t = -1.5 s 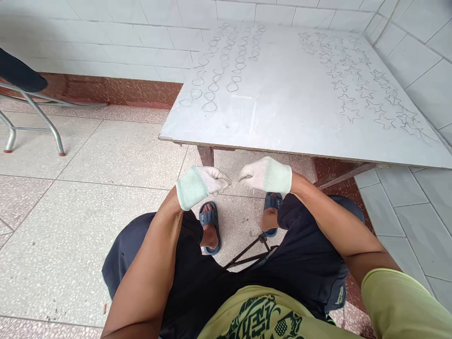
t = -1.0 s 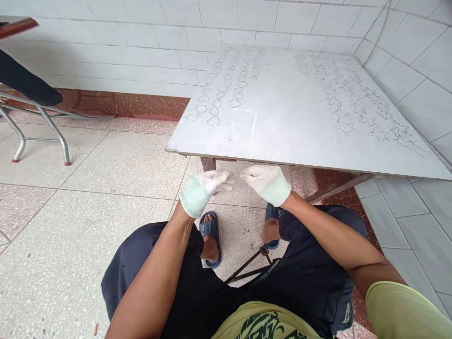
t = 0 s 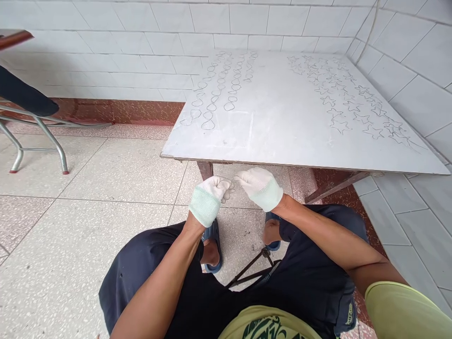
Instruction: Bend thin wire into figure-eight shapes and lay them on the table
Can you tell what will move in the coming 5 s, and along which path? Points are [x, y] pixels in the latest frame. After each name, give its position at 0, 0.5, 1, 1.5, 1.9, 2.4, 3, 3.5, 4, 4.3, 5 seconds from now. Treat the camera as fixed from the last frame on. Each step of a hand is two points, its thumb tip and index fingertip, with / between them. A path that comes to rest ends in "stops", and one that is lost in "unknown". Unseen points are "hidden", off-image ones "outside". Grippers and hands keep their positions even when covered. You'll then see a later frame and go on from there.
thin metal wire: [232, 181] [234, 184] [235, 186] [232, 187] [227, 185] [224, 183] [223, 184] [225, 182] [227, 189] [230, 187] [231, 192]
left hand: [229, 182]/[227, 188] [233, 183]/[232, 190] [233, 184]/[234, 193] [229, 181]/[230, 190] [226, 180]/[225, 188] [225, 181]/[218, 193] [222, 185]/[222, 191] [216, 186]/[217, 193] [223, 198]/[221, 205] [226, 194]/[226, 200] [226, 199]/[225, 205]
right hand: [237, 178]/[238, 183] [236, 178]/[234, 178] [238, 180]/[240, 182] [234, 180]/[234, 185] [237, 175]/[228, 176] [234, 182]/[229, 181] [237, 181]/[237, 175] [237, 175]/[243, 180] [234, 177]/[230, 180] [231, 177]/[230, 187] [233, 185]/[240, 195]

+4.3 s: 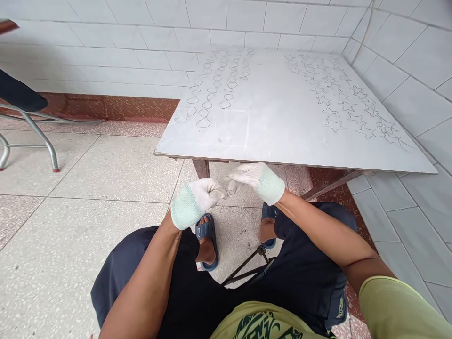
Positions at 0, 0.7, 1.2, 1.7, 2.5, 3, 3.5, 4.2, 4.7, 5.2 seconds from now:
thin metal wire: [225, 186] [227, 191] [227, 190] [219, 186] [224, 181] [227, 181] [225, 175] [223, 176] stops
left hand: [221, 192]/[221, 198] [221, 197]/[220, 204] [223, 198]/[222, 205] [211, 187]/[210, 194] [220, 179]/[221, 186] [223, 179]/[223, 189] unknown
right hand: [225, 175]/[225, 185] [228, 184]/[235, 193] [228, 181]/[231, 193] [227, 182]/[237, 196] [230, 178]/[229, 178] [227, 184]/[229, 173] [231, 174]/[232, 179] [235, 179]/[234, 183] [234, 180]/[234, 184] [231, 185]/[229, 186]

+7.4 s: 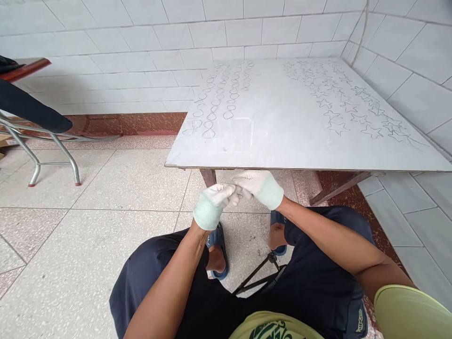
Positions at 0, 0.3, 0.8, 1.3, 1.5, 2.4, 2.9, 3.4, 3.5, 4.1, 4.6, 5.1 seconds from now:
thin metal wire: [234, 186] [235, 186] [235, 187] [237, 188] [237, 190] [236, 189] [232, 191] [230, 190] [230, 189] [224, 181] stops
left hand: [237, 186]/[236, 199] [236, 187]/[233, 199] [231, 187]/[231, 194] [234, 189]/[235, 197] [234, 191]/[233, 200] [233, 189]/[234, 199] [228, 187]/[230, 197] [225, 187]/[227, 197] [226, 186]/[227, 197] [222, 182]/[219, 197] [222, 184]/[219, 195] [220, 181]/[219, 192]
right hand: [232, 179]/[233, 189] [239, 181]/[233, 187] [240, 178]/[244, 190] [238, 180]/[244, 190] [237, 183]/[237, 183] [237, 187]/[238, 192] [235, 183]/[237, 191] [237, 184]/[231, 185] [238, 184]/[231, 182] [238, 177]/[232, 176] [240, 187]/[233, 186] [237, 185]/[235, 192]

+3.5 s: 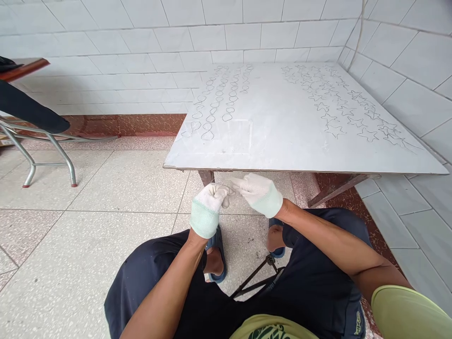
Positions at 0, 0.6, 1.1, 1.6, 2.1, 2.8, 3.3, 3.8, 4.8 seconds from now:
thin metal wire: [228, 191] [222, 183] [223, 185] [223, 185] [230, 186] [236, 193] [240, 190] [238, 194] [234, 205]
left hand: [224, 188]/[226, 199] [221, 184]/[217, 198] [220, 186]/[217, 197] [219, 182]/[217, 194] [221, 195]/[219, 205] [231, 196]/[232, 207] [234, 197]/[241, 194] [239, 200]/[237, 205] [241, 209]/[236, 212]
right hand: [236, 186]/[229, 184] [236, 179]/[230, 178] [239, 189]/[231, 188] [235, 187]/[234, 193] [249, 171]/[252, 190] [238, 187]/[247, 197] [238, 181]/[246, 191] [236, 191]/[243, 198] [234, 202]/[251, 211]

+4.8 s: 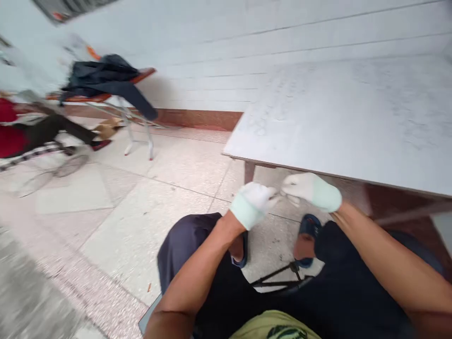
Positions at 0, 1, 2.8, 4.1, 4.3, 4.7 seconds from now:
thin metal wire: [278, 194] [279, 191] [270, 185] [273, 184] [275, 186] [274, 190]
left hand: [284, 199]/[277, 202] [277, 196]/[278, 201] [270, 188]/[271, 191] [276, 189]/[269, 195] [277, 192]/[270, 196] [274, 194]/[268, 199]
right hand: [280, 190]/[295, 202] [281, 187]/[282, 195] [282, 185]/[282, 191] [276, 182]/[273, 186] [278, 184]/[278, 189] [273, 188]/[279, 191]

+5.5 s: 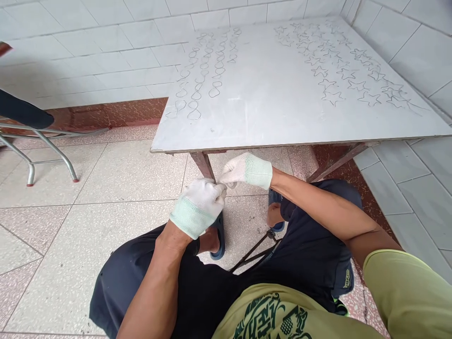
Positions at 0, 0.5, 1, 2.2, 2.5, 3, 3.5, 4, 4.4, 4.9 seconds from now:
thin metal wire: [220, 184] [220, 183] [220, 184] [222, 172] [223, 178] [221, 172] [223, 177] [223, 179] [221, 178] [218, 178]
left hand: [219, 189]/[219, 196] [215, 189]/[218, 194] [217, 194]/[221, 202] [214, 184]/[218, 175] [210, 187]/[224, 181] [215, 179]/[216, 180] [214, 181]/[216, 185] [215, 180]/[215, 184] [211, 178]/[213, 185] [208, 177]/[213, 185]
right hand: [222, 183]/[225, 186] [222, 181]/[227, 186] [223, 186]/[230, 191] [225, 170]/[233, 175] [225, 174]/[232, 180] [223, 167]/[232, 174] [228, 176]/[233, 180] [227, 181]/[233, 185] [225, 176]/[231, 182] [219, 174]/[223, 184]

